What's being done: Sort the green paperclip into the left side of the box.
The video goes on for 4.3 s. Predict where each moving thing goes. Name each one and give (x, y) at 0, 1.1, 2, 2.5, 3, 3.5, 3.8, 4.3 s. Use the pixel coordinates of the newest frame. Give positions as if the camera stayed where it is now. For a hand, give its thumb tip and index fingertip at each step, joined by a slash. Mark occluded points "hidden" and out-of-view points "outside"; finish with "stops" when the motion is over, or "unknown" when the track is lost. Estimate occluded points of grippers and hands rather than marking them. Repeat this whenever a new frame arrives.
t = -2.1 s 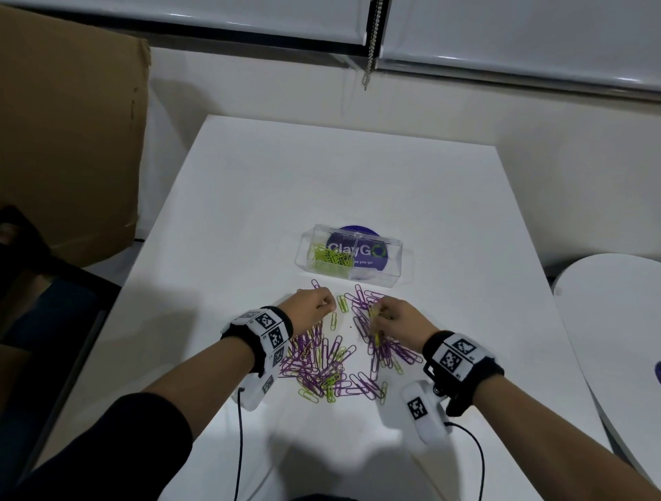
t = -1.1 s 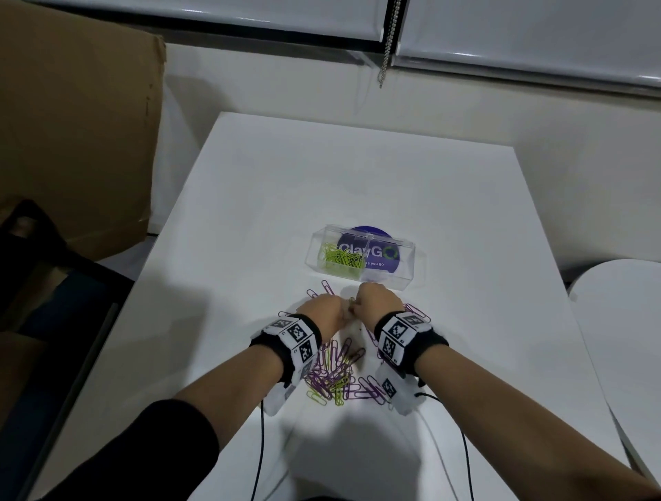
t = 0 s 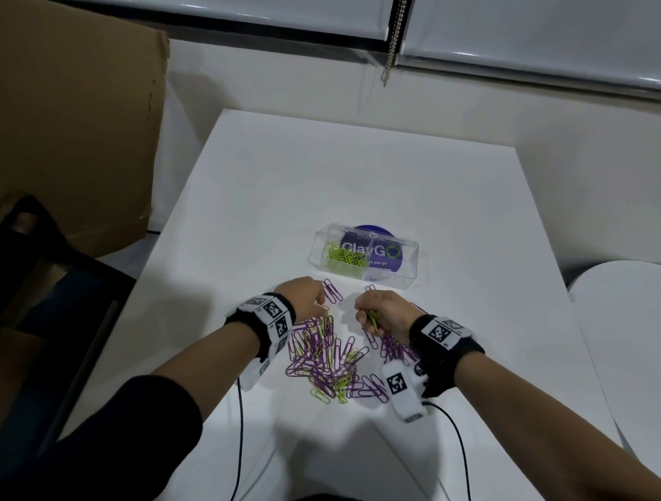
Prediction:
bunch of green paperclips: (373, 319) (379, 310) (383, 327) (385, 336) (346, 327) (372, 315) (368, 318) (371, 313)
left hand: (328, 307)/(320, 298) (317, 304)/(311, 305) (320, 300)/(309, 297) (314, 302)/(309, 299) (315, 304)/(310, 304) (306, 291)/(314, 296) (341, 309)/(335, 310) (336, 302)/(332, 311)
right hand: (355, 300)/(361, 306) (375, 311)/(381, 320) (373, 300)/(386, 318) (372, 325)/(366, 330) (335, 333)/(344, 332) (360, 322)/(365, 331) (353, 323)/(360, 331) (349, 317)/(351, 322)

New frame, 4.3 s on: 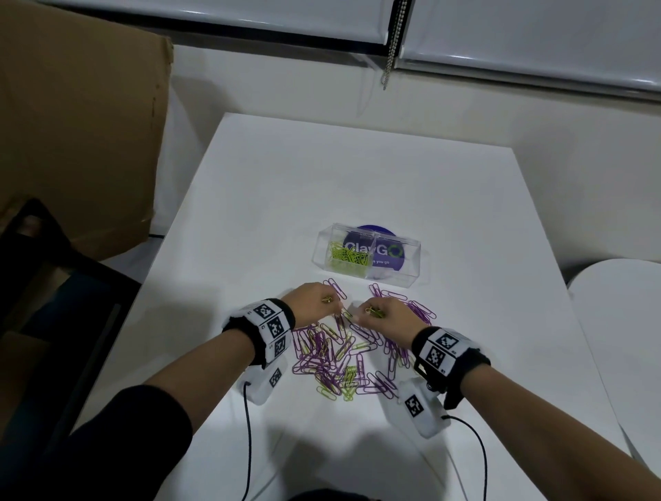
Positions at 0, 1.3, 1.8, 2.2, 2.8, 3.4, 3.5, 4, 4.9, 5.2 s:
bunch of green paperclips: (376, 311) (381, 312) (382, 312) (378, 310) (372, 307) (343, 249) (350, 252) hidden hidden hidden
bunch of green paperclips: (328, 300) (336, 293) (330, 294) (325, 295) (317, 296) (308, 259) (320, 244) hidden hidden hidden
left hand: (341, 301)/(337, 310) (347, 298)/(342, 303) (318, 276)/(318, 283) (333, 300)/(331, 298) (322, 293)/(308, 305) (324, 258)/(309, 262) (336, 243)/(321, 247) (374, 251)/(366, 253) (381, 327)/(383, 316) (374, 311)/(371, 310)
right hand: (354, 315)/(356, 320) (362, 312)/(364, 325) (364, 313)/(369, 325) (360, 339)/(363, 335) (369, 316)/(371, 317) (348, 246)/(337, 244) (364, 244)/(353, 245) (417, 311)/(416, 302) (415, 343)/(413, 334) (408, 323)/(405, 323)

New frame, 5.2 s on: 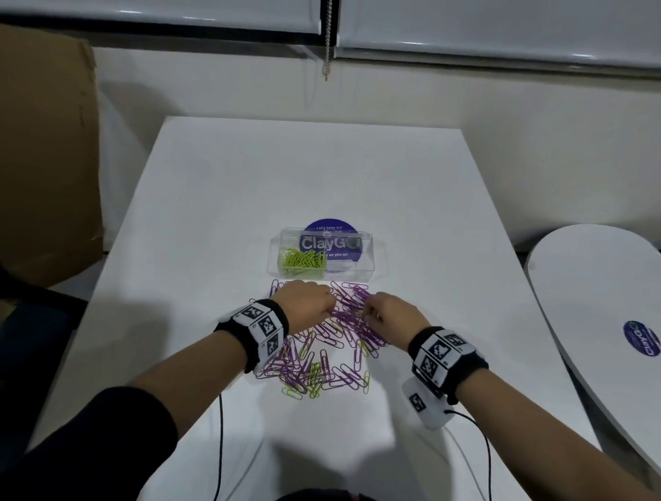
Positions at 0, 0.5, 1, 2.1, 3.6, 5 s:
left hand: (334, 305)/(332, 304) (304, 294)/(317, 281) (334, 308)/(332, 305) (338, 314)/(330, 315) (350, 319)/(345, 311) (323, 312)/(323, 310)
right hand: (368, 312)/(366, 313) (391, 304)/(378, 309) (388, 283)/(393, 298) (379, 299)/(377, 296) (375, 315)/(379, 311) (388, 338)/(397, 334)

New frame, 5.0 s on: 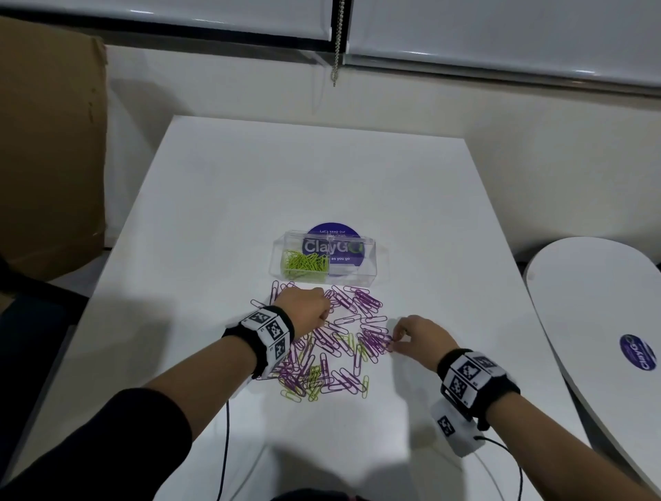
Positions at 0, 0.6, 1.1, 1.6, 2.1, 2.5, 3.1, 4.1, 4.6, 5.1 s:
bunch of green paperclips: hidden (402, 305) (398, 343) hidden hidden hidden hidden hidden hidden hidden
left hand: (324, 315)/(324, 313) (325, 303)/(322, 313) (365, 343)/(367, 332) (341, 303)/(340, 294) (349, 337)/(344, 331) (334, 329)/(330, 326) (317, 303)/(322, 303) (329, 307)/(330, 319) (358, 334)/(350, 323) (343, 323)/(347, 323)
right hand: (388, 344)/(397, 340) (387, 306)/(395, 313) (382, 347)/(388, 345) (395, 332)/(390, 340) (376, 341)/(375, 335) (380, 332)/(379, 334) (370, 325)/(385, 335) (368, 345)/(372, 339) (383, 314)/(390, 316) (369, 345)/(375, 347)

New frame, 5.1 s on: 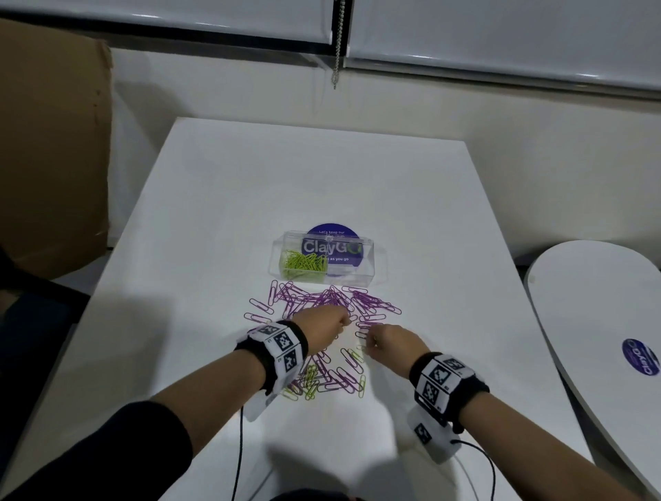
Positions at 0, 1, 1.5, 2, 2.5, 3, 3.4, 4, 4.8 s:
bunch of green paperclips: hidden (369, 336) (372, 322) (378, 333) (363, 347) (369, 348) (374, 348) (382, 350) (350, 325)
bunch of green paperclips: hidden hidden hidden hidden hidden hidden (298, 326) (295, 324) (292, 314)
left hand: (340, 322)/(345, 322) (309, 310)/(299, 315) (285, 299)/(294, 306) (298, 319)/(303, 313) (305, 324)/(298, 322) (297, 330)/(304, 313) (301, 328)/(300, 321) (305, 328)/(301, 321) (301, 317)/(297, 322)
right hand: (366, 345)/(372, 347) (368, 337)/(374, 341) (370, 332)/(370, 328) (359, 312)/(370, 325) (356, 352)/(364, 359) (357, 377)/(350, 359) (357, 374)/(358, 366) (369, 359)/(383, 357) (341, 317)/(325, 318)

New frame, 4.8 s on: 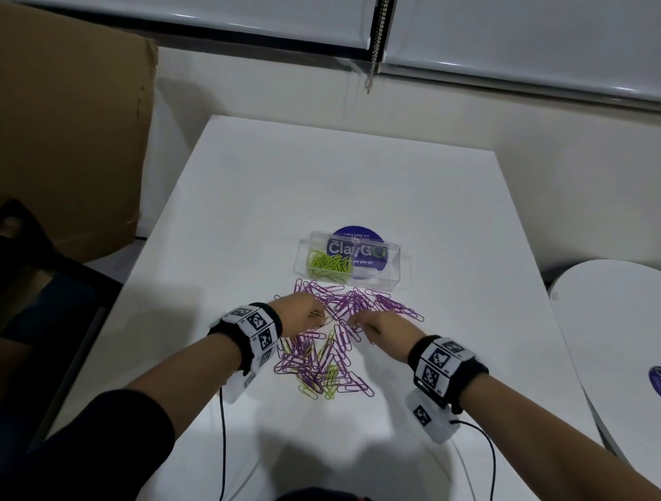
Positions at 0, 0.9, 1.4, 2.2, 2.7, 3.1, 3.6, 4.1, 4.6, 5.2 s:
bunch of green paperclips: (373, 329) (361, 335) (363, 329) (368, 319) (363, 326) (348, 318) (348, 321) (347, 325) (349, 321) (357, 315)
bunch of green paperclips: (315, 313) (296, 311) (287, 321) (301, 318) hidden hidden hidden (290, 323) (295, 325) (309, 315)
left hand: (324, 317)/(319, 321) (306, 312)/(307, 316) (297, 319)/(292, 331) (316, 327)/(306, 325) (312, 318)/(289, 322) (310, 312)/(290, 323) (310, 335)/(309, 325) (301, 326)/(299, 325) (302, 324)/(311, 327) (328, 319)/(323, 322)
right hand: (364, 320)/(348, 320) (353, 330)/(355, 339) (330, 333)/(328, 329) (361, 320)/(363, 319) (357, 332)/(364, 333) (342, 321)/(331, 320) (322, 319)/(332, 328) (331, 327)/(339, 322) (341, 316)/(342, 318) (341, 311)/(341, 318)

